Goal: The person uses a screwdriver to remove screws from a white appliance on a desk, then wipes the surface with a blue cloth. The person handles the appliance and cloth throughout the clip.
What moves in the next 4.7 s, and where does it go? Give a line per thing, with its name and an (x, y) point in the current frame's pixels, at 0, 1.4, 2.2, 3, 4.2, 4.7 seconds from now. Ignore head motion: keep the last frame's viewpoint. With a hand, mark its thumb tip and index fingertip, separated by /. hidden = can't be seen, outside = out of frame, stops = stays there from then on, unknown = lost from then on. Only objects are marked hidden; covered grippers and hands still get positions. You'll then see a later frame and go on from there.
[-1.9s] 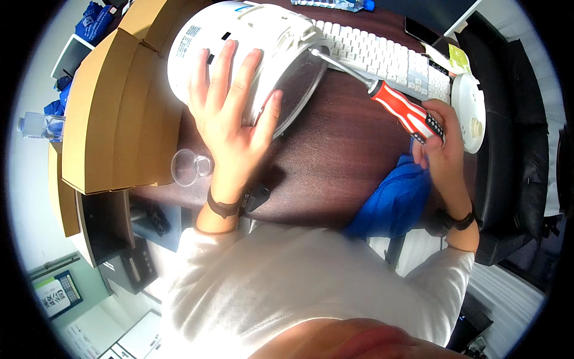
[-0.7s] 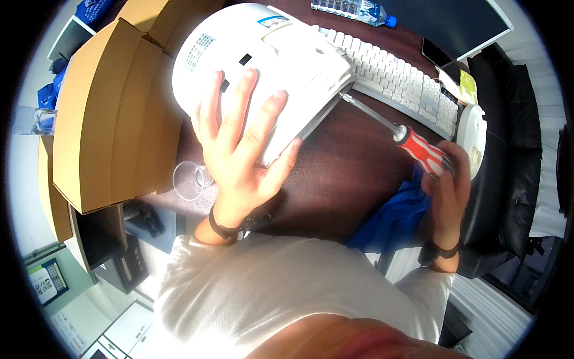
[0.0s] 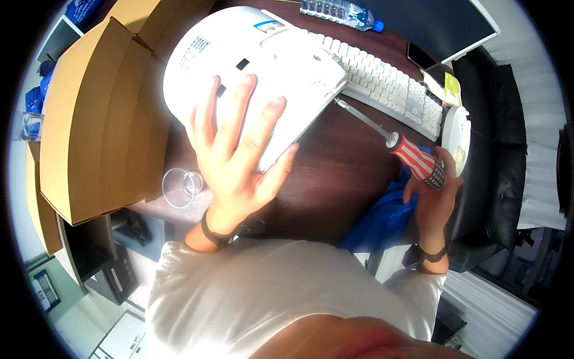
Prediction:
red and white flag-pattern screwdriver: (403, 149) (418, 159) (406, 156) (412, 148) (407, 158) (402, 164)
right hand: (456, 176)/(432, 150) (454, 180)/(446, 151) (452, 184)/(427, 157) (455, 169)/(429, 155) (443, 179)/(412, 171) (421, 189)/(411, 178)

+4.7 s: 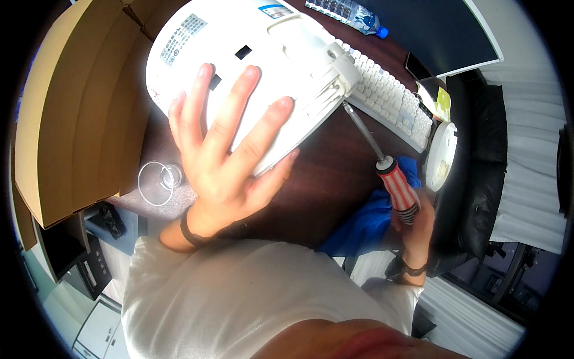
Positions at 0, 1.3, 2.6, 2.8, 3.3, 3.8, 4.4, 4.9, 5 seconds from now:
red and white flag-pattern screwdriver: (391, 175) (385, 171) (398, 173) (394, 172) (388, 172) (398, 161) (396, 164) stops
right hand: (408, 202)/(398, 190) (421, 193)/(382, 191) (404, 218)/(416, 190) (405, 213)/(411, 189) (386, 214)/(413, 191) (404, 197)/(413, 184) (401, 202)/(421, 183) (426, 187)/(392, 190) (411, 202)/(412, 183)

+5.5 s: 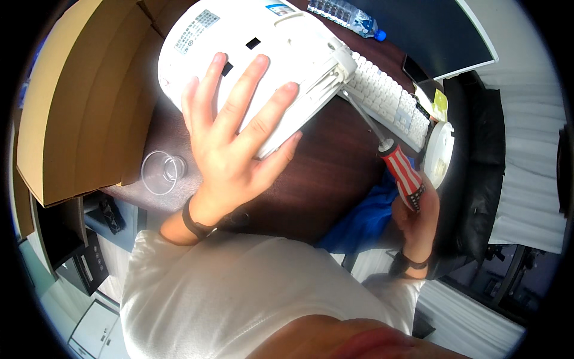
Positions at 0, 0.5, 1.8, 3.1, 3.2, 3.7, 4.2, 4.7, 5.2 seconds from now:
red and white flag-pattern screwdriver: (393, 157) (394, 160) (394, 167) (373, 193) (369, 196) (365, 196) (371, 199) (365, 198) (361, 198)
white round rice cooker: (254, 66) (254, 65) (273, 76) (285, 81) stops
left hand: (285, 134)/(285, 86) (285, 132)/(285, 86) (276, 115)/(276, 70) (327, 166)/(332, 140) (327, 164)/(335, 153) (323, 162)/(331, 167) (325, 166)/(331, 161) (318, 158)/(332, 156) (317, 155)/(332, 153)
right hand: (430, 200)/(408, 179) (403, 199)/(417, 183) (400, 184)/(405, 180) (400, 219)/(386, 197) (393, 218)/(384, 200) (386, 215)/(379, 201) (393, 219)/(384, 203) (385, 221)/(381, 204) (382, 222)/(378, 205)

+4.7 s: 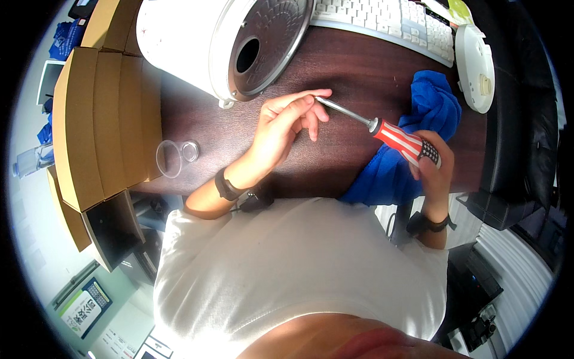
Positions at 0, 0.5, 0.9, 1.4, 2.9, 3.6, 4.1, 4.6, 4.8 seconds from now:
red and white flag-pattern screwdriver: (387, 133) (384, 133) (380, 136) (394, 121) (392, 100) (441, 93) (425, 88) (443, 100) (457, 112)
white round rice cooker: (224, 41) (224, 41) (224, 41) (224, 41) (193, 71) (211, 57) (209, 63) (213, 56) (220, 54)
left hand: (305, 98)/(326, 91) (303, 95)/(326, 88) (303, 97)/(325, 92) (324, 122)/(331, 103) (197, 97)/(151, 80) (205, 94)/(151, 81) (212, 92)/(159, 75) (210, 105)/(150, 93) (284, 140)/(269, 120)
right hand: (418, 159)/(411, 137) (415, 160)/(409, 139) (400, 168)/(410, 138) (416, 155)/(415, 128) (421, 136)/(418, 111) (460, 134)/(454, 110) (447, 126)/(441, 106) (456, 131)/(450, 117) (468, 145)/(456, 127)

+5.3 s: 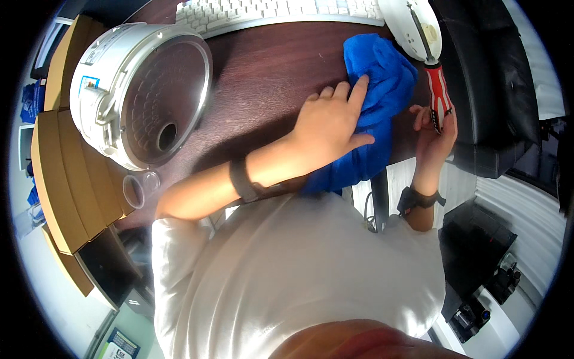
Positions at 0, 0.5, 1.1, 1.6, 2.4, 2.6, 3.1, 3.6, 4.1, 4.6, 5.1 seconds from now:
red and white flag-pattern screwdriver: (435, 77) (440, 78) (447, 84) (442, 82) (388, 62) (380, 59) (358, 60) (306, 68) (297, 60) (288, 49) (287, 49)
white round rice cooker: (140, 92) (140, 92) (140, 92) (140, 92) (140, 92) (140, 92) (140, 92) (137, 93) (132, 99) (133, 85) (137, 81)
blue cloth: (375, 103) (317, 101) (214, 69) (261, 108) (321, 101) (324, 103) (321, 100) (298, 126) stops
left hand: (363, 133)/(360, 82) (273, 92)/(280, 64) (64, 72)/(79, 36) (201, 118)/(194, 51) (326, 130)/(331, 94) (332, 132)/(335, 90) (330, 148)/(328, 93) (140, 108)/(105, 82) (126, 137)/(103, 137) (133, 130)/(104, 132) (139, 126)/(96, 128)
right hand: (454, 116)/(432, 91) (459, 118)/(436, 94) (463, 124)/(441, 102) (457, 120)/(437, 100) (418, 95)/(396, 78) (415, 94)/(391, 76) (394, 91)/(374, 75) (347, 88)/(334, 74) (338, 78)/(324, 63) (327, 69)/(317, 52) (324, 71)/(314, 53)

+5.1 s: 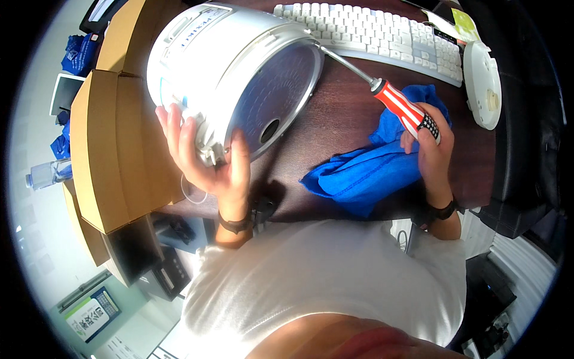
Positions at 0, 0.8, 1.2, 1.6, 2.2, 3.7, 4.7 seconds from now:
red and white flag-pattern screwdriver: (389, 95) (393, 86) (392, 85) (390, 86) (397, 88) (401, 84) (396, 84)
white round rice cooker: (234, 76) (231, 77) (230, 78) (227, 77) (217, 80) stops
right hand: (417, 128)/(410, 106) (433, 107)/(412, 110) (442, 116)/(421, 119) (423, 120)/(420, 113) (441, 119)/(419, 124) (434, 123)/(435, 104) (417, 128)/(436, 107)

